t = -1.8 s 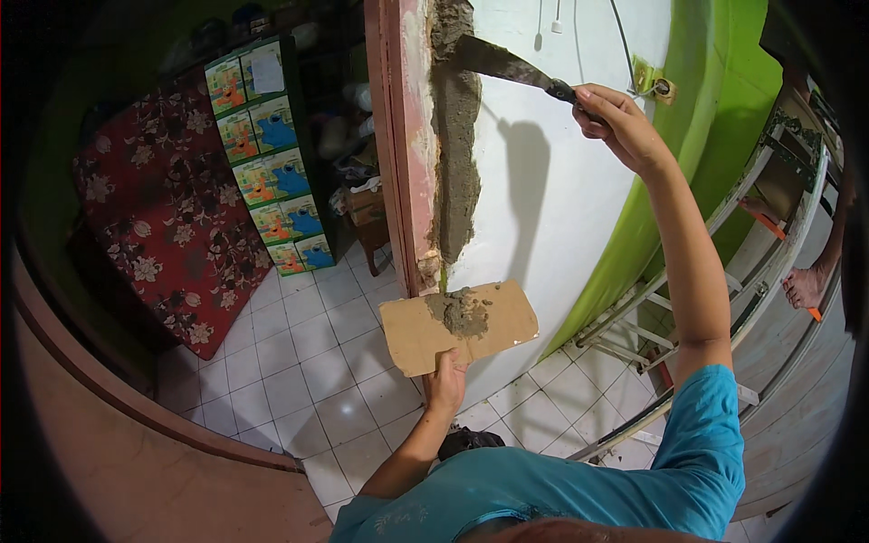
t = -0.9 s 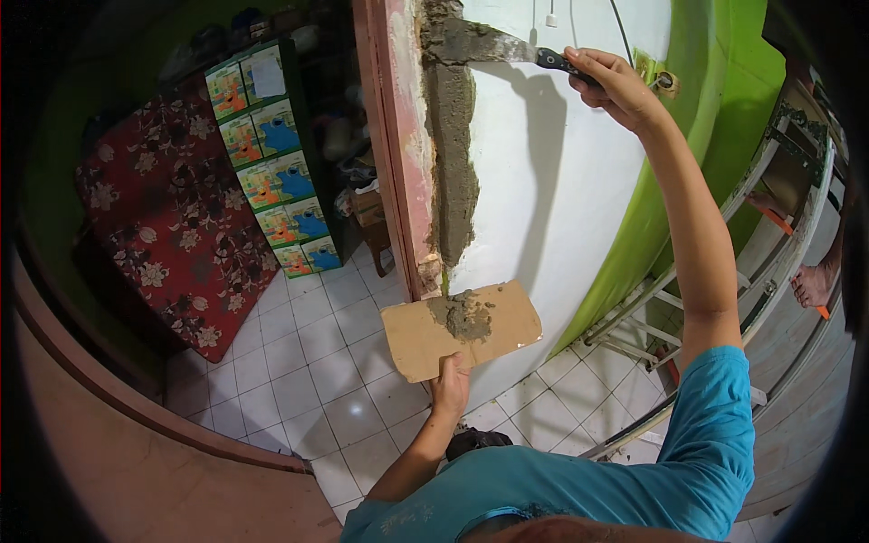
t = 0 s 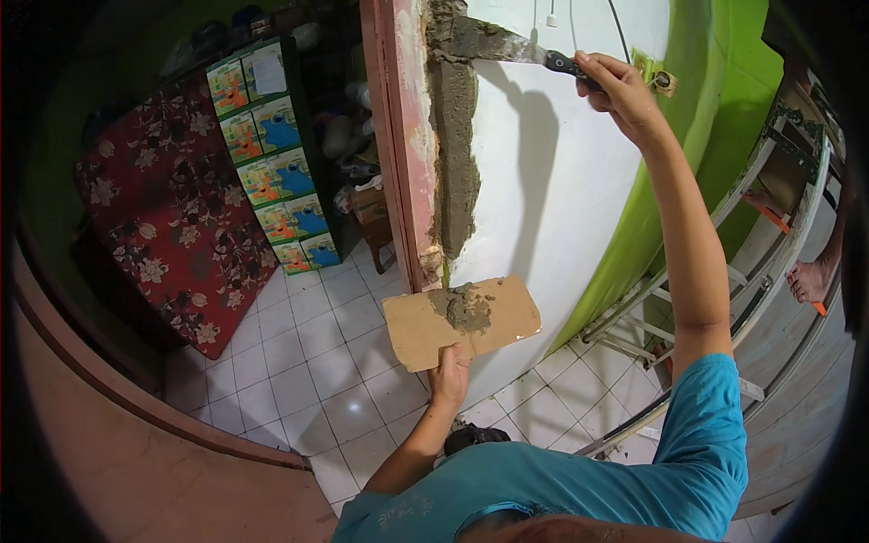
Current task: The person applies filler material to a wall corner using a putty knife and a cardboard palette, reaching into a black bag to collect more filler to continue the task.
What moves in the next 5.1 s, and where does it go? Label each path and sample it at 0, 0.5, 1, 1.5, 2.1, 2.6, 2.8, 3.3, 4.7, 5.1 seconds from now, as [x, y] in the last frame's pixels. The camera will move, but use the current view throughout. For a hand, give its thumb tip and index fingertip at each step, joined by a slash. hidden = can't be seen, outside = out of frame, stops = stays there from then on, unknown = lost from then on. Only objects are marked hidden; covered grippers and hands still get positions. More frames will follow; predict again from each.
putty knife with black handle: [519, 49] [504, 46] [507, 42] [510, 32] [504, 48] [531, 49] [520, 56] [535, 49] [494, 40] [494, 40]
right hand: [580, 56]/[575, 77] [569, 50]/[567, 74] [568, 43]/[564, 65] [569, 32]/[562, 42] [559, 54]/[547, 59] [586, 57]/[571, 65] [579, 60]/[564, 67] [598, 68]/[579, 77] [553, 48]/[561, 46] [551, 50]/[563, 48]

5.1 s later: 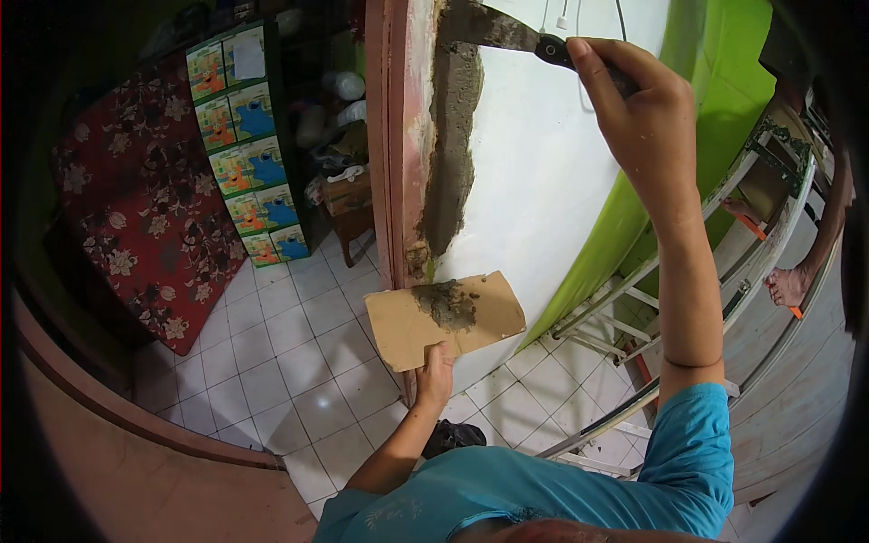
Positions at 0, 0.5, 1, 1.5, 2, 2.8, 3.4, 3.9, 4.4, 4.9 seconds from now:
putty knife with black handle: [516, 34] [517, 33] [531, 31] [500, 76] [489, 73] [490, 114] [481, 123] [487, 127] [513, 45] [514, 35]
right hand: [575, 52]/[582, 51] [576, 49]/[581, 52] [593, 56]/[591, 56] [547, 120]/[537, 116] [529, 124]/[516, 126] [521, 156]/[508, 158] [516, 169]/[503, 171] [520, 170]/[510, 170] [572, 82]/[578, 75] [568, 59]/[576, 58]

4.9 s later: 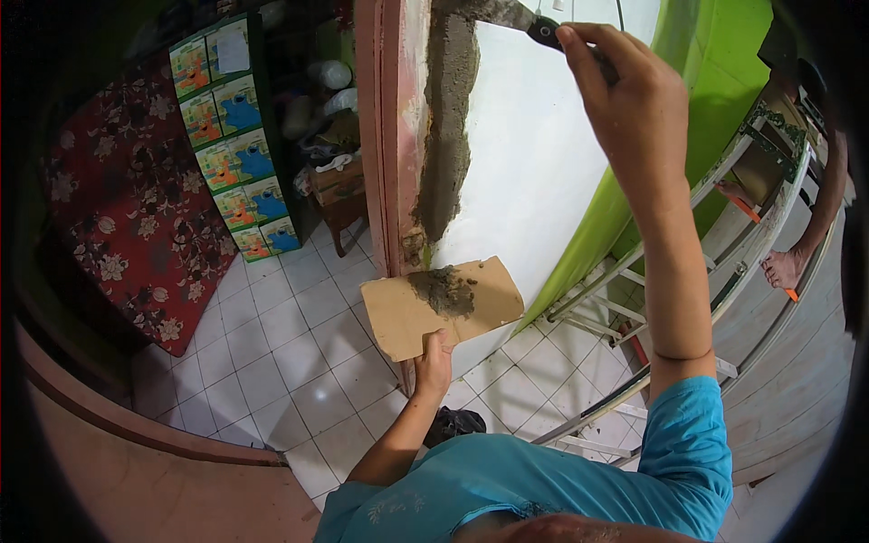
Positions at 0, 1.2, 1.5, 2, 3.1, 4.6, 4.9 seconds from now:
putty knife with black handle: [513, 16] [504, 50] [505, 31] [510, 39] [509, 54] [468, 133] [461, 204]
left hand: [441, 332]/[430, 309] [438, 337]/[437, 327] [441, 336]/[431, 314] [439, 336]/[429, 315] [439, 339]/[427, 315] [435, 335]/[428, 311] [427, 337]/[424, 318]
right hand: [569, 40]/[576, 40] [559, 64]/[566, 63] [564, 60]/[574, 63] [567, 73]/[571, 71] [540, 124]/[532, 105] [496, 194]/[490, 182] [500, 250]/[492, 240]

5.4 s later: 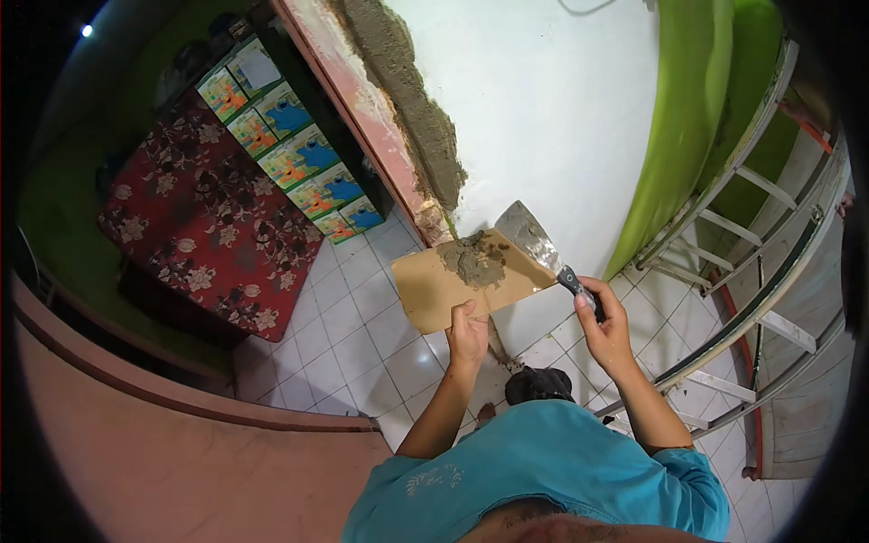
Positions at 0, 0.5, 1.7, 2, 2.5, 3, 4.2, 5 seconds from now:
putty knife with black handle: [543, 250] [560, 280] [575, 284] [567, 303] [537, 327] [530, 326] [468, 1] outside
cardboard palette with filler: [470, 277] [476, 281] [512, 335] [490, 321] [490, 322] [492, 320] [489, 290] [482, 291]
left hand: [469, 303]/[462, 278] [468, 309]/[459, 283] [480, 359]/[482, 321] [475, 351]/[476, 321] [491, 349]/[496, 354] [490, 349]/[496, 360] [479, 320]/[472, 292] [472, 321]/[470, 298]
right hand: [579, 297]/[576, 282] [594, 321]/[595, 304] [622, 275]/[614, 265] [615, 302]/[612, 289] [582, 346]/[580, 333] [571, 350]/[570, 335] [548, 27]/[547, 36] outside

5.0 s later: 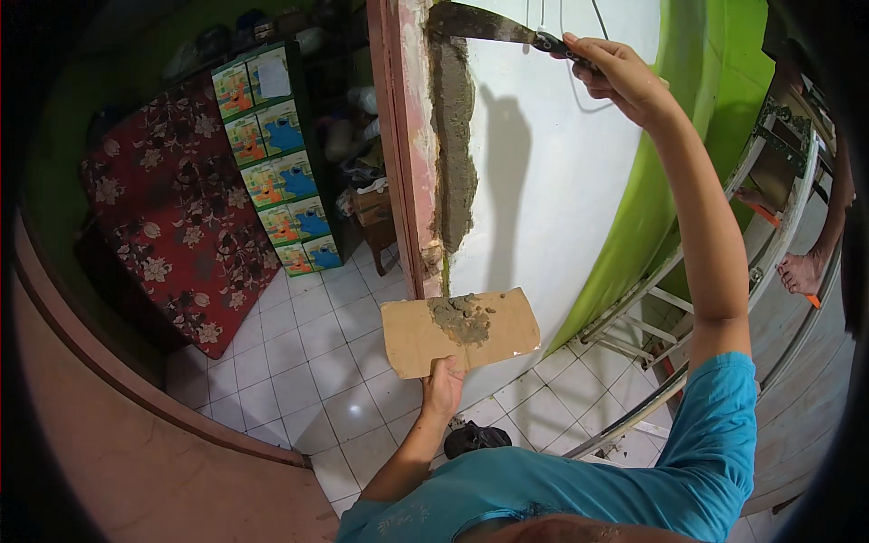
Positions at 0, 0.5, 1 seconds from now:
right hand: [568, 36]/[568, 64] [570, 22]/[575, 49] [569, 14]/[583, 46]

